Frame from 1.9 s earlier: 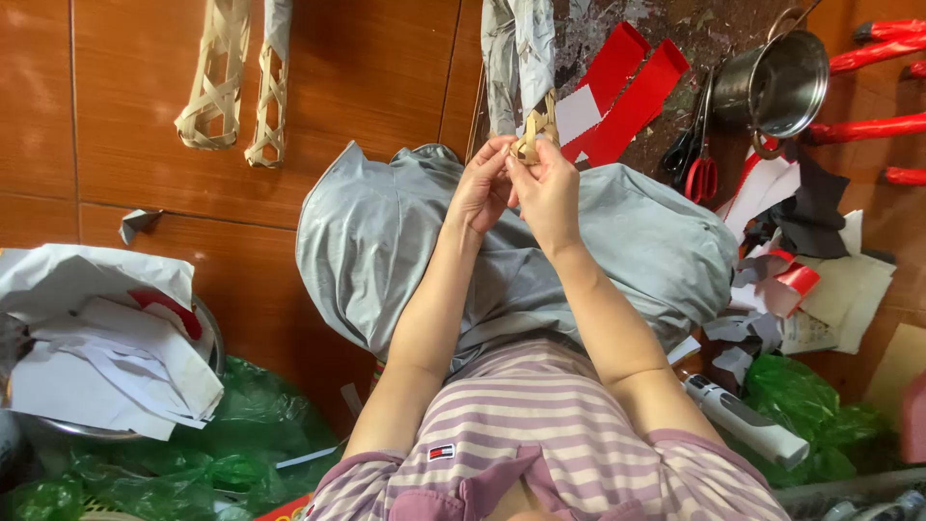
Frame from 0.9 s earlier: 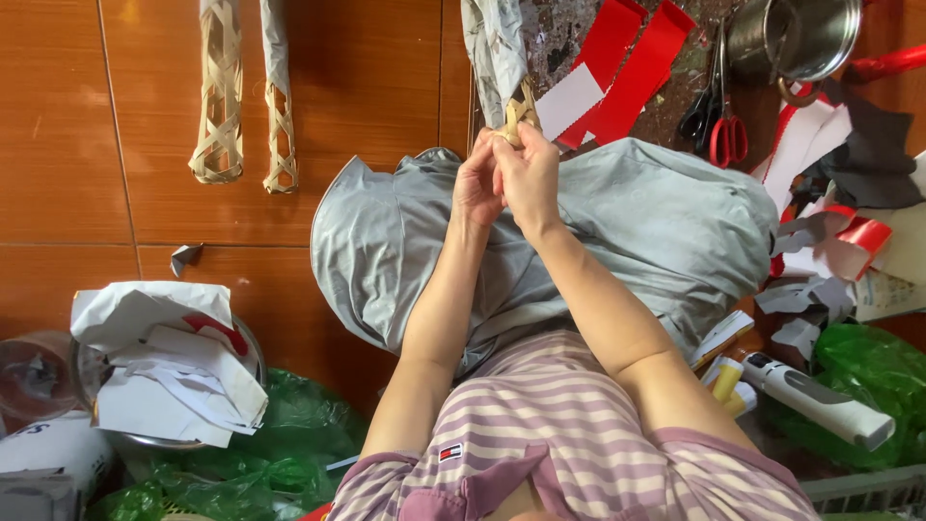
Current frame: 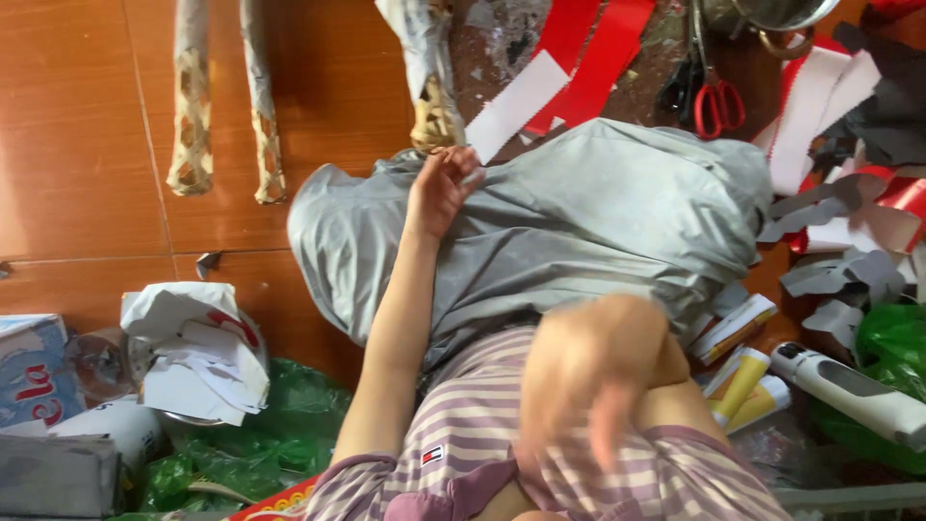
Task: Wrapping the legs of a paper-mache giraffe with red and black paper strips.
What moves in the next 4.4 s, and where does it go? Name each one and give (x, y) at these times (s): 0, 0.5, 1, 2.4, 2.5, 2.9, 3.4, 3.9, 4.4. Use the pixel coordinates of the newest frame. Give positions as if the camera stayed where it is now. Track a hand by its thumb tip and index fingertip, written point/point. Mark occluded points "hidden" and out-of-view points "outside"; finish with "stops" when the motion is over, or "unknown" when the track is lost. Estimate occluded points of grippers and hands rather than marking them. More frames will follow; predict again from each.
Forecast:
paper-mache giraffe on a bamboo frame: (422, 36) outside stops
black paper sheet: hidden hidden hidden (630, 120) (589, 162) (517, 197) (503, 203) (477, 152) (448, 139)
left hand: (438, 152)/(456, 151) (519, 281)/(512, 288) (544, 253)/(543, 271) (587, 206)/(577, 138) (584, 214)/(567, 143) (502, 198)/(497, 179) (435, 183)/(467, 190) (430, 149)/(443, 140) (419, 144)/(444, 133)
right hand: (606, 464)/(533, 447) (709, 445)/(638, 437) (837, 135)/(830, 135) (647, 148)/(630, 137) (600, 156)/(587, 146) (549, 149)/(549, 132) (526, 172)/(526, 158) (511, 155)/(511, 122) (509, 153)/(500, 97)

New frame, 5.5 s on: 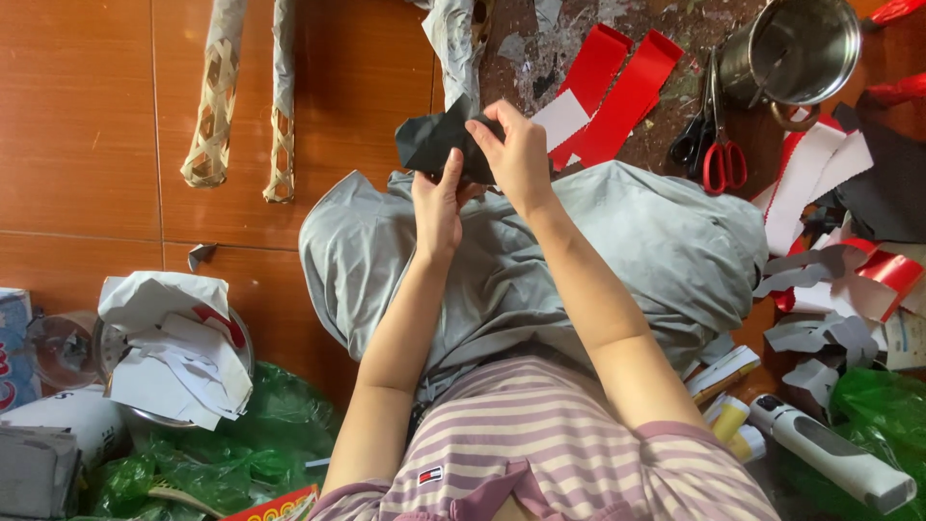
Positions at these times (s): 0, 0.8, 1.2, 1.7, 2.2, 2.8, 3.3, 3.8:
paper-mache giraffe on a bamboo frame: (454, 36) (459, 66) (457, 67) (459, 61) (463, 61) (462, 63) outside outside
black paper sheet: (446, 145) (479, 166) (491, 160) (490, 151) (477, 156) (471, 159) (471, 184) (465, 178)
left hand: (454, 152)/(453, 141) (461, 123)/(464, 111) (474, 131)/(477, 114) (482, 130)/(487, 114) (477, 131)/(488, 128) (468, 124)/(486, 136) (442, 130)/(480, 138) (435, 141)/(463, 136)
right hand: (471, 122)/(486, 124) (466, 121)/(483, 124) (508, 115)/(497, 125) (489, 160)/(497, 164) (493, 151)/(490, 129) (485, 137)/(492, 126) (443, 139)/(449, 134) (607, 176)/(595, 150)

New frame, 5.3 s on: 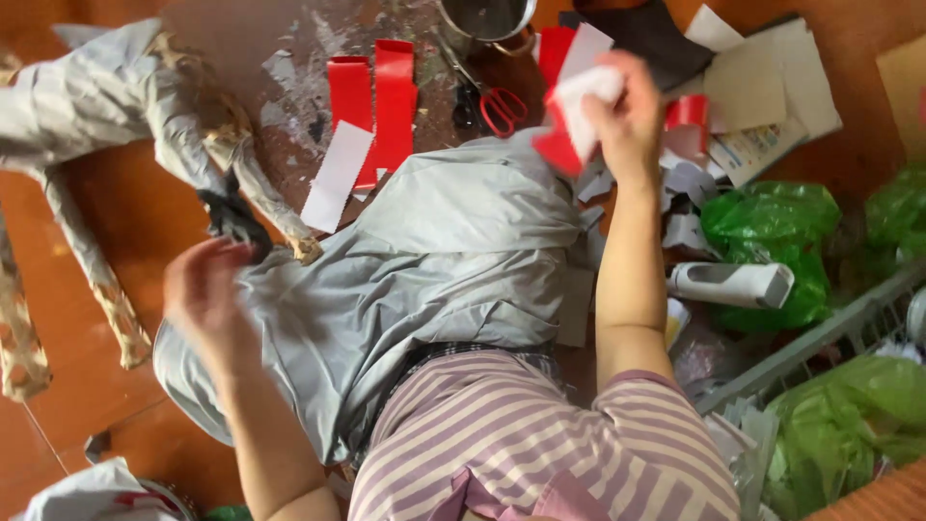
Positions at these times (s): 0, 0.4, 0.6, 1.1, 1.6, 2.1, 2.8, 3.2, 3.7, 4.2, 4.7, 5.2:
long red paper strip with white back: (576, 119) (446, 262) (425, 235) (559, 231) hidden hidden (463, 82) (533, 47) (513, 46) (438, 169) (346, 172) (359, 164)
long red paper strip with white back: hidden (440, 277) (474, 235) (478, 218) (550, 224) (480, 273) (484, 264) (484, 264) (476, 263) (529, 249) stops
thin glue stick applicator: hidden hidden hidden hidden hidden hidden hidden hidden (579, 1) (483, 25) stops
left hand: (224, 257)/(223, 245) (422, 262)/(429, 215) (390, 241)/(385, 211) (386, 285)/(391, 251) (392, 298)/(397, 277) (387, 296)/(384, 308) (392, 304)/(403, 270) (395, 304)/(408, 280) (397, 296)/(405, 274) (285, 281)/(286, 276) (241, 282)/(261, 253) (259, 245)/(265, 235)
right hand: (596, 95)/(611, 57) (458, 261)/(414, 221) (456, 225)/(445, 190) (556, 173)/(551, 152) (702, 171)/(706, 152) (415, 278)/(408, 259) (457, 47)/(453, 49) outside outside (357, 204)/(322, 182) (282, 256)/(242, 256) (350, 206)/(341, 239)

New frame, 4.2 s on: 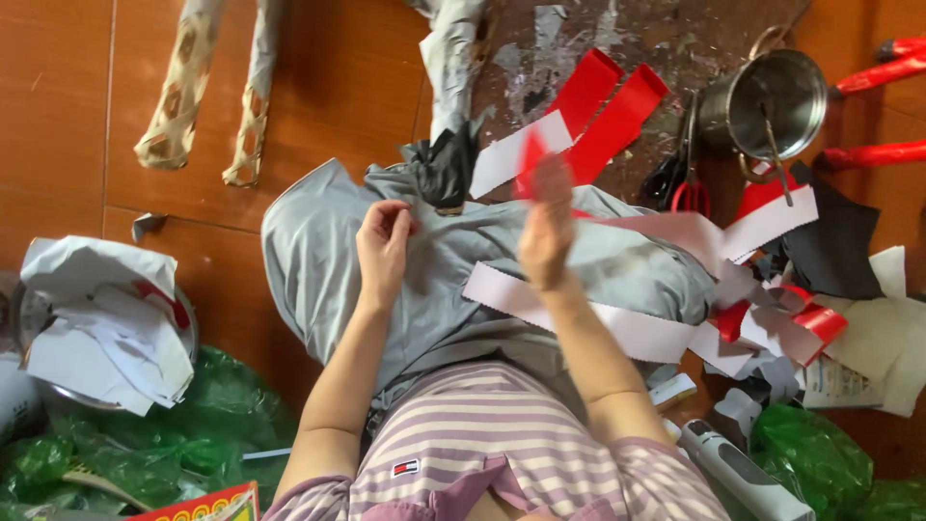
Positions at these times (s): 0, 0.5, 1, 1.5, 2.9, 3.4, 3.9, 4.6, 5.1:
paper-mache giraffe on a bamboo frame: (454, 36) (454, 36) (454, 36) (454, 36) (458, 70) outside (476, 8) (461, 47) (452, 48)
long red paper strip with white back: (637, 224) (547, 170) (540, 166) (543, 173) (542, 142) (534, 162) (531, 135) (400, 75) (486, 149)
left hand: (406, 212)/(407, 208) (387, 190)/(416, 178) (415, 170)/(424, 166) (417, 173)/(417, 183) (471, 183)/(464, 162) (435, 158)/(459, 157) (356, 142)/(308, 120) (453, 131)/(448, 128) (469, 170)/(447, 134)
right hand: (539, 201)/(536, 167) (443, 196)/(418, 174) (502, 191)/(471, 211) (502, 167)/(499, 164) (490, 182)/(492, 161) (435, 134)/(431, 137) (455, 139)/(439, 148) (435, 188)/(452, 144) (487, 154)/(478, 149)

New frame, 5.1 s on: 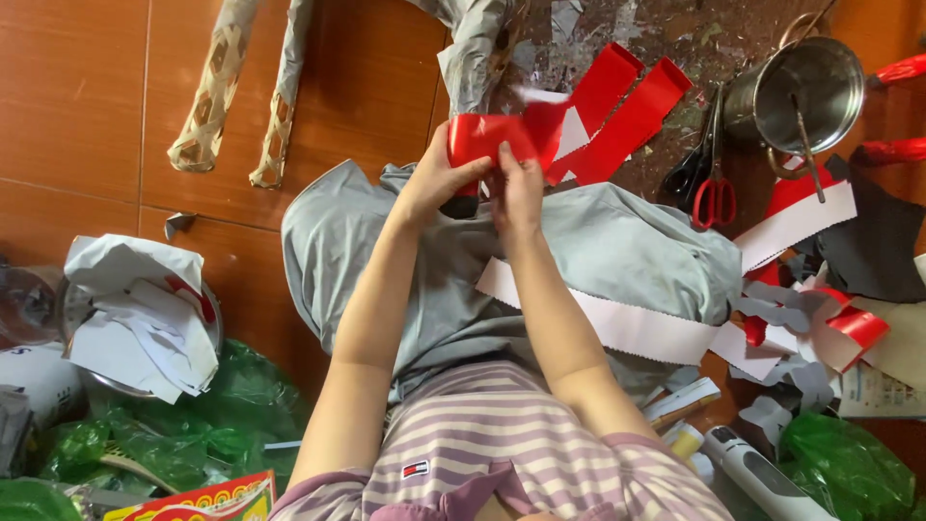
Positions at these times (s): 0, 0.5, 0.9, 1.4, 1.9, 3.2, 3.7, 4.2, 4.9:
paper-mache giraffe on a bamboo frame: (472, 32) (478, 36) (480, 26) (472, 16) (477, 12) outside outside outside outside
long red paper strip with white back: (506, 137) (582, 142) (544, 152) (378, 58) (549, 156) (504, 15) (518, 96) (486, 115) (504, 28)
left hand: (488, 159)/(467, 122) (492, 162)/(449, 110) (489, 164)/(465, 113) (411, 50)/(373, 14) (496, 143)/(448, 70) (536, 87)/(561, 46) (493, 104)/(459, 48) (491, 123)/(447, 61) (525, 118)/(518, 57)
right hand: (507, 142)/(499, 137) (568, 165)/(559, 153) (471, 117)/(456, 119) (462, 147)/(500, 102) (510, 138)/(507, 155) (492, 100)/(476, 110) (571, 91)/(568, 91) (487, 48)/(483, 41) (561, 49)/(535, 23)

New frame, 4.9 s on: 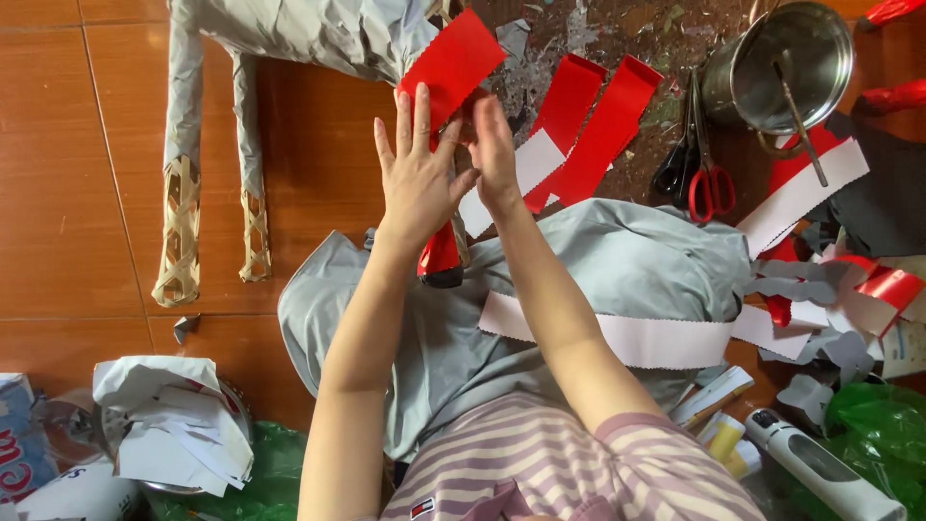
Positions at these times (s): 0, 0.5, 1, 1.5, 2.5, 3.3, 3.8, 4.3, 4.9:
paper-mache giraffe on a bamboo frame: (326, 29) (322, 29) (334, 32) (337, 35) (287, 73) outside stops
black paper sheet: (443, 276) (443, 276) (443, 276) (449, 265) (579, 158) (611, 172) stops
long red paper strip with white back: (446, 80) (428, 119) (424, 129) (429, 139) (565, 144) (606, 106) stops
black paper sheet: hidden hidden hidden hidden hidden (833, 260) (887, 274) (666, 350) (580, 357)
left hand: (478, 167)/(457, 114) (457, 182)/(399, 137) (467, 178)/(401, 135) (460, 223)/(454, 196) (283, 240)/(258, 216) (439, 317)/(435, 295) (442, 316)/(440, 300) (537, 358)/(542, 325) (531, 364)/(530, 358)
right hand: (496, 96)/(467, 76) (467, 62)/(461, 78) (451, 51)/(474, 8) (429, 41)/(460, 5) (595, 147)/(591, 119) (813, 277)/(831, 276) (838, 282)/(846, 287) (579, 355)/(606, 373) (528, 354)/(550, 365)

